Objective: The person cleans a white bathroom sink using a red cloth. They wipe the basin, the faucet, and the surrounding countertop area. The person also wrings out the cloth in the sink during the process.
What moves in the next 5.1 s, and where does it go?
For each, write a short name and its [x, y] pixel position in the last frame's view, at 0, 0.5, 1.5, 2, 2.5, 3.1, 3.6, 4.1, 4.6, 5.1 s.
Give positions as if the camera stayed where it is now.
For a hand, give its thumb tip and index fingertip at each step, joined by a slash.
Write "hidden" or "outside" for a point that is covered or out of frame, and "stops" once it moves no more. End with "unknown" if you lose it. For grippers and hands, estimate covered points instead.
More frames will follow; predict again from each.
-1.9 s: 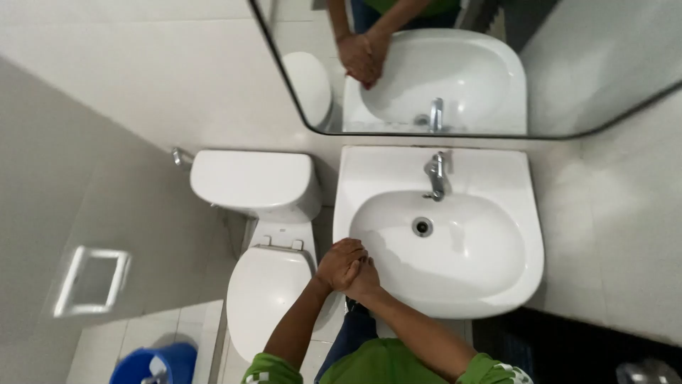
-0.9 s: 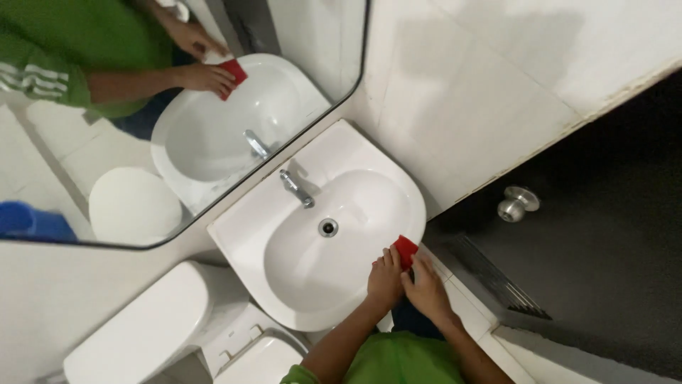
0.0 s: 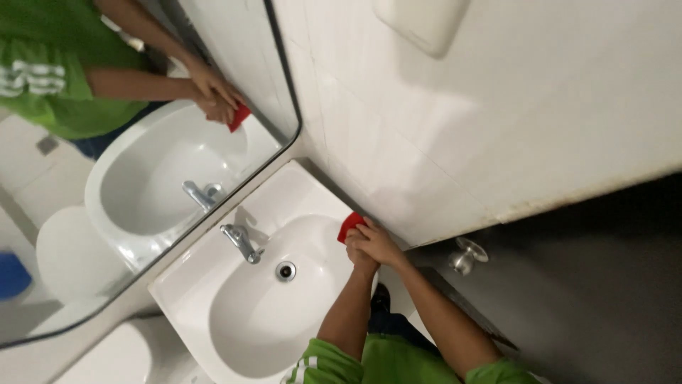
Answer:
red cloth: [352, 227] [335, 220] [365, 271] [318, 340] [273, 367] [274, 370] [341, 318] [356, 291] [329, 331] [271, 369]
left hand: [371, 243]/[362, 229] [363, 227]/[351, 217] [365, 296]/[358, 276] [321, 352]/[313, 328] [272, 381]/[266, 352] [272, 367]/[266, 348] [348, 335]/[327, 313] [363, 301]/[346, 287] [330, 337]/[313, 328] [272, 377]/[257, 355]
right hand: [351, 242]/[359, 224] [333, 231]/[342, 213] [339, 307]/[364, 284] [305, 370]/[321, 346] [283, 379]/[284, 348] outside/[273, 353] [355, 315]/[337, 305] [367, 293]/[349, 283] [340, 330]/[323, 322] outside/[275, 358]

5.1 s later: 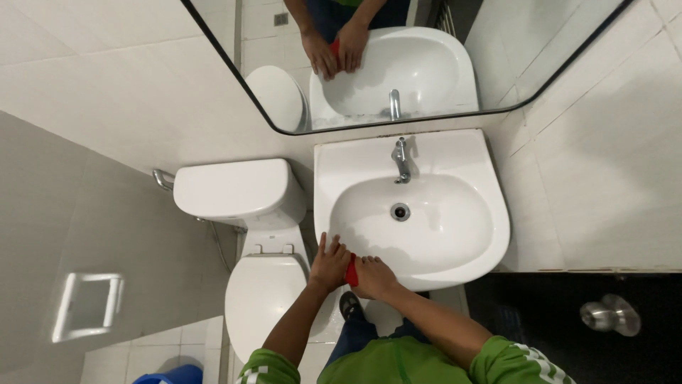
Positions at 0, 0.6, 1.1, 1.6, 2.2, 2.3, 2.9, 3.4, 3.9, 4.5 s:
red cloth: [352, 271] [386, 288] [441, 281] [412, 285] [343, 275] [341, 274] [331, 245] [324, 221] [326, 238] [356, 267]
left hand: [348, 277]/[347, 254] [382, 292]/[381, 270] [439, 288]/[432, 277] [411, 293]/[402, 274] [338, 265]/[345, 252] [337, 264]/[344, 249] [331, 260]/[339, 232] [335, 275]/[318, 252] [334, 264]/[315, 250] [377, 264]/[343, 272]
right hand: [350, 283]/[358, 267] [390, 291]/[390, 276] [447, 283]/[445, 275] [413, 299]/[406, 264] [336, 275]/[354, 261] [334, 274]/[352, 256] [330, 268]/[342, 241] [315, 240]/[341, 221] [322, 262]/[344, 238] [383, 292]/[372, 268]

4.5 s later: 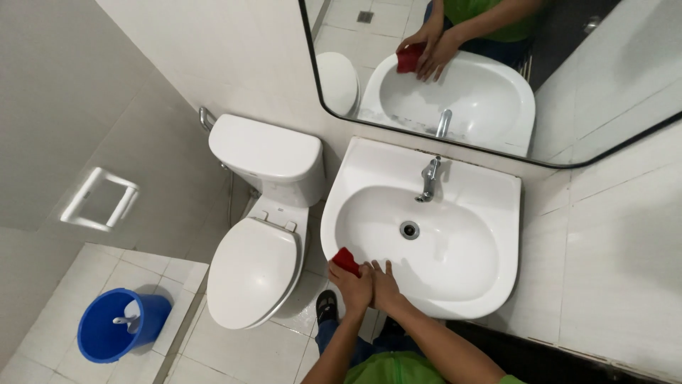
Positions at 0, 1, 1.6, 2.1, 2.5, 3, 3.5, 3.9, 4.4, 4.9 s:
red cloth: [345, 261] [392, 299] [350, 272] [337, 228] [351, 206] [343, 206] [334, 240] [358, 279] [362, 282] [338, 258]
left hand: [365, 265]/[331, 261] [411, 292]/[416, 295] [365, 276]/[340, 282] [343, 238]/[325, 233] [348, 213]/[334, 203] [345, 216]/[316, 194] [343, 247]/[309, 242] [371, 271]/[334, 294] [377, 277]/[379, 282] [350, 259]/[352, 265]
right hand: [362, 295]/[359, 269] [414, 321]/[409, 293] [373, 298]/[371, 290] [332, 268]/[338, 273] [327, 236]/[335, 237] [323, 243]/[336, 237] [341, 283]/[349, 259] [383, 301]/[381, 287] [388, 307]/[388, 280] [362, 284]/[367, 258]

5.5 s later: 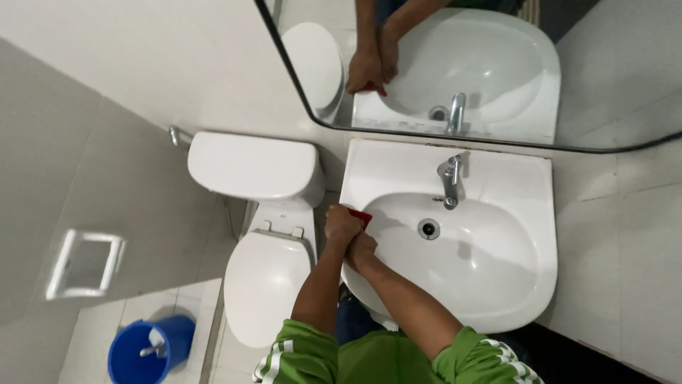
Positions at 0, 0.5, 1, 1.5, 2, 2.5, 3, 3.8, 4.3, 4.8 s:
red cloth: [360, 219] [352, 226] [350, 261] [360, 283] [374, 296] [365, 288] [350, 245] [350, 227] [350, 273] [404, 316]
left hand: [360, 222]/[339, 216] [360, 237]/[337, 231] [361, 267]/[345, 271] [373, 284]/[358, 292] [390, 294]/[375, 305] [377, 287]/[366, 297] [358, 249]/[346, 256] [357, 237]/[338, 239] [363, 275]/[353, 283] [396, 306]/[351, 305]
right hand: [343, 256]/[358, 234] [345, 270]/[362, 245] [351, 300]/[366, 273] [378, 316]/[382, 290] [405, 322]/[398, 296] [390, 315]/[388, 290] [346, 280]/[362, 261] [345, 268]/[360, 244] [364, 312]/[370, 278] [422, 339]/[412, 305]

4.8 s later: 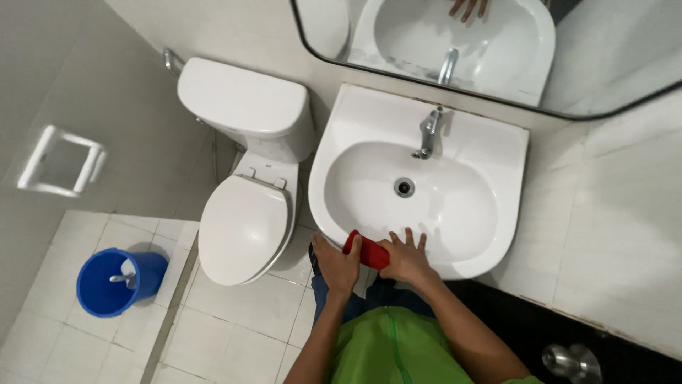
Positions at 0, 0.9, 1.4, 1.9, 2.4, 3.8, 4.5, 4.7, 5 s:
red cloth: [368, 251] [430, 271] [436, 270] [465, 265] [489, 236] [477, 261] [394, 264] [398, 263] [440, 273]
left hand: [361, 235]/[320, 234] [408, 290]/[419, 260] [408, 277]/[413, 264] [436, 279]/[437, 264] [467, 265]/[467, 249] [447, 275]/[449, 258] [368, 263]/[372, 247] [372, 260]/[374, 244] [405, 271]/[405, 254]
right hand: [382, 275]/[378, 246] [440, 280]/[453, 286] [429, 257]/[426, 279] [458, 258]/[455, 278] [487, 239]/[491, 253] [467, 251]/[468, 265] [390, 250]/[382, 264] [391, 252]/[386, 263] [432, 257]/[429, 266]

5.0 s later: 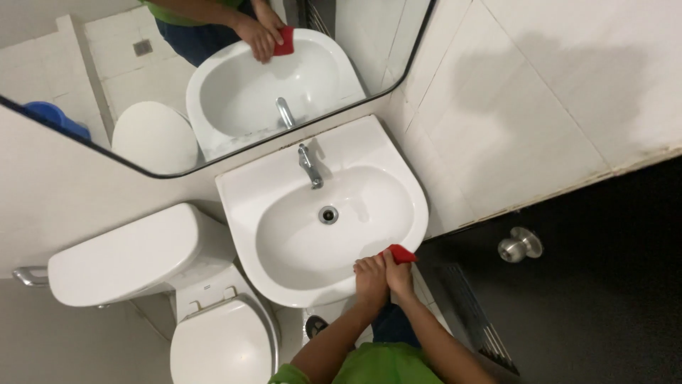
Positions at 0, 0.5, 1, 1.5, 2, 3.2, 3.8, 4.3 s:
red cloth: [401, 254] [409, 207] [395, 189] [411, 209] [396, 255] [410, 237] [399, 194] [394, 188]
left hand: [378, 274]/[368, 261] [416, 233]/[403, 223] [410, 215]/[392, 210] [414, 239]/[399, 224] [374, 281]/[369, 264] [404, 263]/[384, 242] [418, 217]/[396, 212] [419, 216]/[392, 206]
right hand: [383, 248]/[389, 256] [400, 213]/[421, 208] [392, 190]/[412, 181] [401, 211]/[417, 209] [377, 253]/[399, 262] [395, 237]/[422, 238] [395, 199]/[415, 187] [389, 194]/[409, 178]

